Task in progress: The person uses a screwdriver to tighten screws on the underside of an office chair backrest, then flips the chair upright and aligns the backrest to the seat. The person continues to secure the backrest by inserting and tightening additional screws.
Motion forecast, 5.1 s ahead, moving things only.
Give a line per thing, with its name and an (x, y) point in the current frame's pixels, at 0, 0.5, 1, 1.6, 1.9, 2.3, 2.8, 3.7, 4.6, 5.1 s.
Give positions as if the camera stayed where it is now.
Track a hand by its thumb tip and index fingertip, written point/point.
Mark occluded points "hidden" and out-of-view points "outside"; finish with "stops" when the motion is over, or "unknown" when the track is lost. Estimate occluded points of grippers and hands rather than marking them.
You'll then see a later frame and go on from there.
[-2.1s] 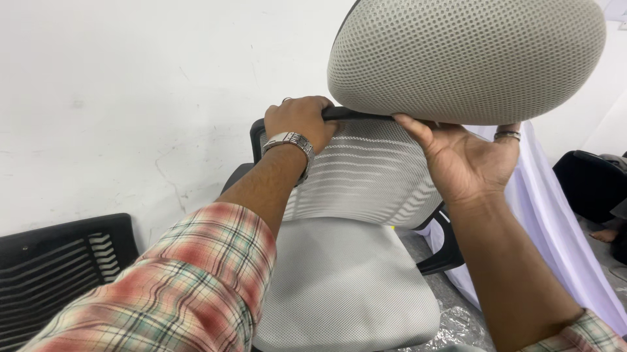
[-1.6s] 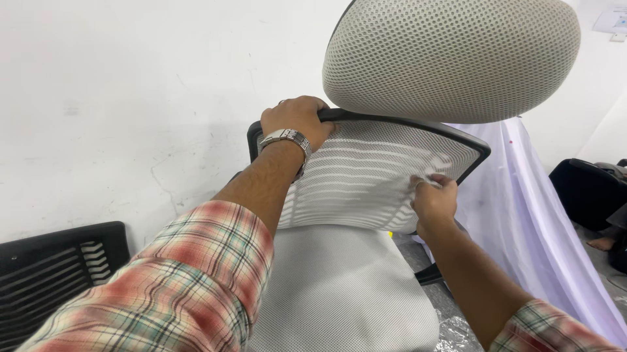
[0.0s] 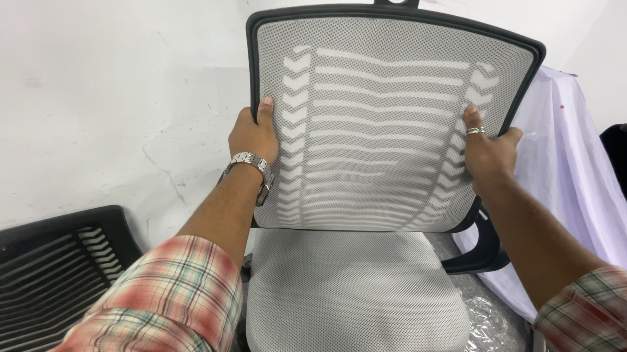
mesh chair backrest with headrest: (377, 132) (379, 126) (375, 120) (380, 125) (364, 120) (347, 115) (358, 119) (379, 134) (393, 139) (388, 159)
office chair seat with armrests and wheeled base: (353, 293) (353, 293) (350, 291) (358, 284) (362, 281) (362, 287) (361, 277) (346, 260) (356, 261) (347, 275)
left hand: (266, 99)/(265, 122) (286, 167)/(242, 167) (237, 209)/(236, 167) (292, 231)/(254, 200) (288, 202)/(274, 201) (294, 211)/(279, 208) (327, 234)/(315, 227) (322, 299)/(306, 267) (429, 339)/(393, 309) (496, 306)/(469, 280)
right hand: (470, 113)/(511, 133) (451, 147)/(472, 152) (462, 142)/(459, 153) (448, 119)/(465, 137) (431, 123)/(449, 129) (325, 172)/(372, 159) (296, 197)/(349, 145) (373, 179)/(394, 132) (446, 147)/(470, 146) (461, 177)/(476, 163)

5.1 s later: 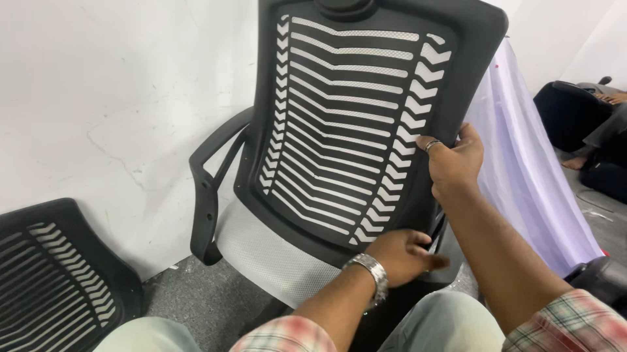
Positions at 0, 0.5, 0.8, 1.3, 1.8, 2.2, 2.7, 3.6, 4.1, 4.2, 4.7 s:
mesh chair backrest with headrest: (348, 122) (344, 123) (336, 131) (326, 136) (320, 142) (327, 137) (324, 136) (322, 105) (323, 118) (325, 127) (330, 142)
office chair seat with armrests and wheeled base: (313, 244) (321, 267) (313, 269) (308, 274) (305, 277) (309, 283) (303, 288) (291, 309) stops
left hand: (451, 263)/(428, 240) (225, 145)/(209, 137) (211, 156)/(184, 131) (207, 178)/(197, 148) (201, 171)/(194, 148) (204, 177)/(191, 148) (190, 193)/(179, 160) (190, 112)/(182, 135) (183, 120)/(177, 139) (185, 130)/(180, 146) (185, 156)/(179, 162)
right hand: (421, 138)/(436, 123) (431, 146)/(441, 117) (426, 146)/(433, 115) (422, 152)/(425, 122) (425, 154)/(430, 123) (429, 148)/(434, 120) (431, 117)/(429, 111) (458, 51)/(450, 60) (461, 77)/(453, 82) (458, 86)/(451, 93) (460, 106)/(453, 112)

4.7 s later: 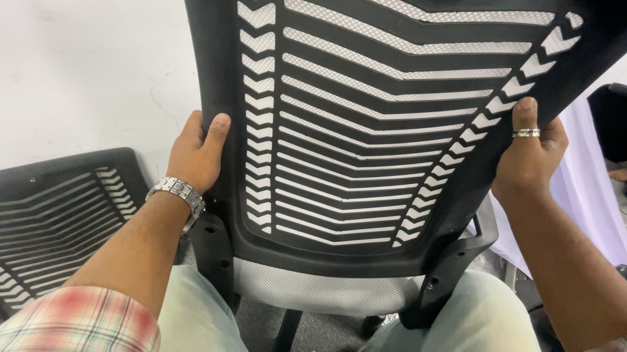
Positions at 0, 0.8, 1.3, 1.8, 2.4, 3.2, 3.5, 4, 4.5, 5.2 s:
mesh chair backrest with headrest: (372, 122) (372, 133) (373, 131) (371, 124) (362, 110) (348, 115) (350, 119) (347, 123) (352, 143) (334, 161)
left hand: (224, 116)/(217, 123) (214, 145)/(210, 124) (222, 171)/(204, 167) (224, 166)/(203, 164) (222, 161)/(195, 157) (208, 163)/(185, 159) (210, 164)/(183, 161) (213, 165)/(190, 158) (377, 238)/(377, 256) outside
right hand: (528, 101)/(516, 108) (543, 137)/(526, 143) (468, 205)/(484, 191) (462, 191)/(470, 183) (453, 164)/(455, 154) (447, 165)/(455, 145) (449, 166)/(457, 143) (450, 165)/(461, 146) (510, 217)/(485, 219) outside

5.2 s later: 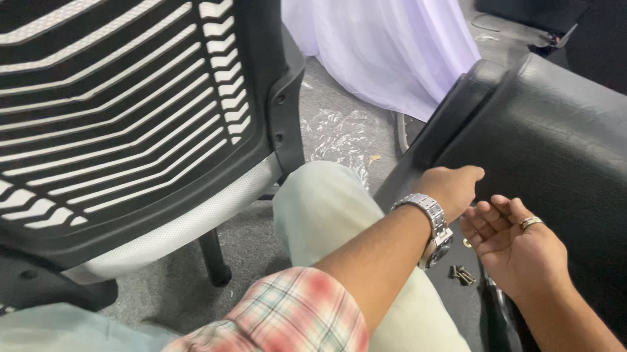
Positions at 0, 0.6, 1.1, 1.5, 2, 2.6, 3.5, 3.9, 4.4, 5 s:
small metal screw: hidden hidden hidden (473, 264) (505, 225) (420, 164) (291, 104) (283, 112) hidden hidden
left hand: (479, 169)/(474, 194) (459, 245)/(451, 242) (460, 239)/(453, 240) (463, 239)/(453, 235) (511, 219)/(508, 218) (418, 152)/(420, 159) (285, 121)/(279, 118) (280, 119)/(273, 105) (276, 115)/(270, 100) (269, 92)/(256, 85)
right hand: (522, 201)/(497, 203) (472, 270)/(471, 265) (473, 274)/(472, 266) (486, 266)/(484, 263) (514, 223)/(494, 225) (434, 168)/(427, 163) (299, 106)/(297, 108) (291, 106)/(289, 109) stops

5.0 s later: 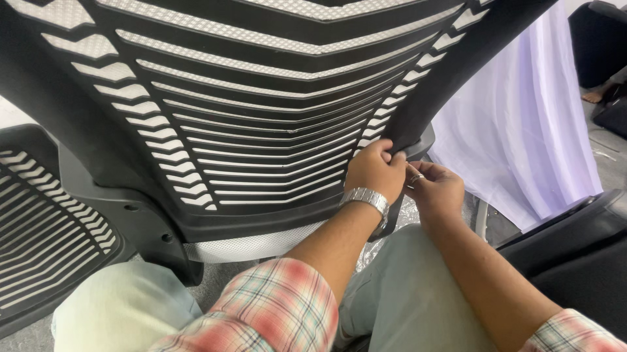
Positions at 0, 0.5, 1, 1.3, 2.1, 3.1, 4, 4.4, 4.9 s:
left hand: (404, 153)/(389, 142) (415, 95)/(390, 144) (403, 108)/(392, 140) (403, 132)/(390, 149) (396, 166)/(387, 171) (387, 172)/(379, 171) (436, 94)/(415, 136) (430, 68)/(417, 118) (433, 62)/(415, 118)

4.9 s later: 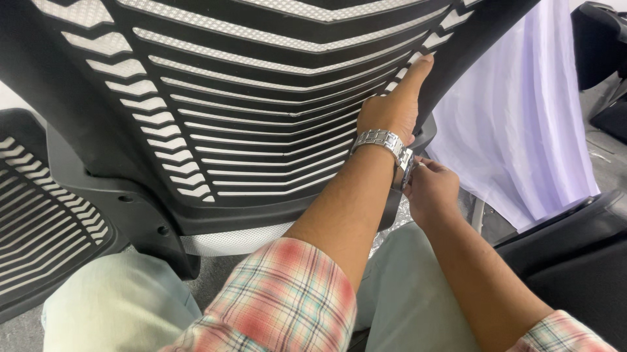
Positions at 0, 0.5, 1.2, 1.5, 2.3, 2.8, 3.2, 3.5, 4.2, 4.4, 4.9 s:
mesh chair backrest with headrest: (294, 86) (295, 83) (296, 87) (283, 105) stops
black-handled screwdriver: hidden hidden hidden hidden hidden hidden outside outside outside outside (556, 334)
left hand: (433, 57)/(413, 114) (435, 57)/(409, 110) (428, 87)/(413, 126) (399, 143)/(397, 164) (432, 181)/(433, 200) (571, 271)/(552, 292) (610, 341)/outside outside (578, 287)/(574, 299) (548, 242)/(544, 250) (542, 243)/(544, 253)
right hand: (416, 163)/(411, 159) (416, 166)/(407, 159) (414, 159)/(404, 162) (408, 164)/(393, 166) (470, 194)/(452, 195) (572, 318)/(549, 316) outside outside outside outside (539, 333)/(547, 306)

